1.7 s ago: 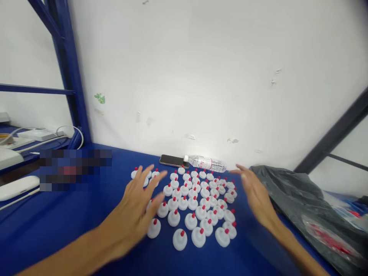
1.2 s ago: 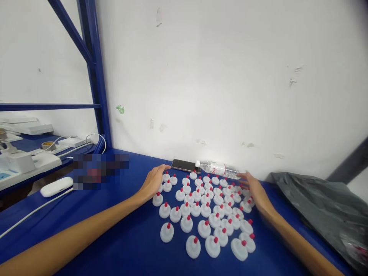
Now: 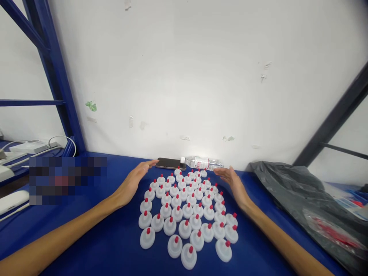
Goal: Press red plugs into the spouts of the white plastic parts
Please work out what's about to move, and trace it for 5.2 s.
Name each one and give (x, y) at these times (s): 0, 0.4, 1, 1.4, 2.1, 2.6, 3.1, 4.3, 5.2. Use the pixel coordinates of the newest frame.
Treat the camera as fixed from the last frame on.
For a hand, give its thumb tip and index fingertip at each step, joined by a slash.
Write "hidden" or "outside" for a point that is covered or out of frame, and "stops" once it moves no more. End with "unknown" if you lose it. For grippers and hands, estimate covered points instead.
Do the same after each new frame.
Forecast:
left hand: (148, 164)/(158, 162) (145, 162)/(149, 168) (143, 161)/(150, 168) (142, 162)/(144, 164) (146, 171)/(146, 164) (148, 169)/(140, 184) (141, 166)/(138, 182) (145, 167)/(137, 183) (146, 171)/(142, 173)
right hand: (231, 166)/(214, 171) (229, 169)/(215, 177) (227, 172)/(216, 181) (225, 174)/(214, 183) (211, 180)/(210, 175) stops

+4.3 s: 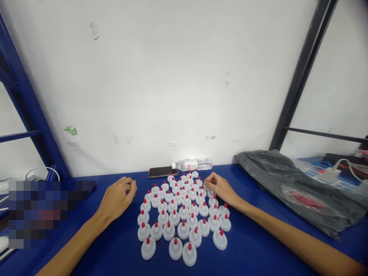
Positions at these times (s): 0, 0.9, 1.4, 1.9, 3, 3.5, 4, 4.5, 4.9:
white plastic spouted part: hidden (215, 177) (216, 177) (218, 178) (219, 183) stops
white plastic spouted part: (212, 193) (212, 193) (212, 193) (212, 193) (212, 193) (213, 190) (213, 173) (218, 173) hidden
left hand: (137, 181)/(132, 199) (139, 185)/(135, 188) (138, 182)/(132, 196) (135, 181)/(131, 199) (138, 182)/(135, 194) (139, 182)/(139, 184) (138, 182)/(137, 186) stops

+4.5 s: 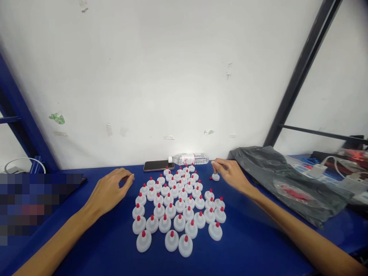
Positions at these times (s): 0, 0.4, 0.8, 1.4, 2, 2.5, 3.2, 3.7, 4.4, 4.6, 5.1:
white plastic spouted part: (215, 167) hidden hidden hidden hidden (217, 183) stops
white plastic spouted part: (209, 195) (209, 195) (209, 195) (209, 195) (209, 195) (209, 195) (209, 195) (206, 176) (221, 208) (228, 209) (233, 254)
left hand: (134, 176)/(132, 181) (134, 176)/(132, 181) (134, 177)/(132, 181) (134, 177)/(132, 182) (134, 177)/(132, 182) (134, 177)/(132, 183) (133, 177)/(132, 182) (135, 179)/(141, 169) (218, 192)/(204, 210) (222, 188)/(209, 212) (227, 234)/(221, 252)
right hand: (208, 168)/(208, 164) (209, 165)/(207, 170) (207, 173)/(208, 167) (210, 183)/(211, 178) (212, 171)/(208, 173) (211, 176)/(213, 177) (209, 192)/(211, 192) (205, 173)/(204, 175) (218, 224)/(215, 215) (222, 223)/(218, 205) (228, 268)/(215, 238)

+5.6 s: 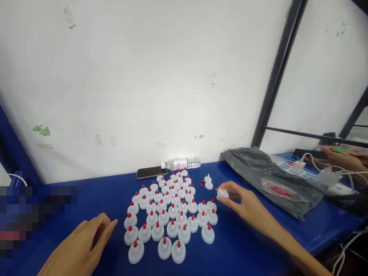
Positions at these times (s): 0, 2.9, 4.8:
white plastic spouted part: (223, 195) (211, 192) (211, 192)
white plastic spouted part: (212, 206) (216, 203) (219, 204)
small red plug: hidden (110, 239) (95, 249)
left hand: (115, 225)/(107, 239) (104, 244)/(109, 237) unknown

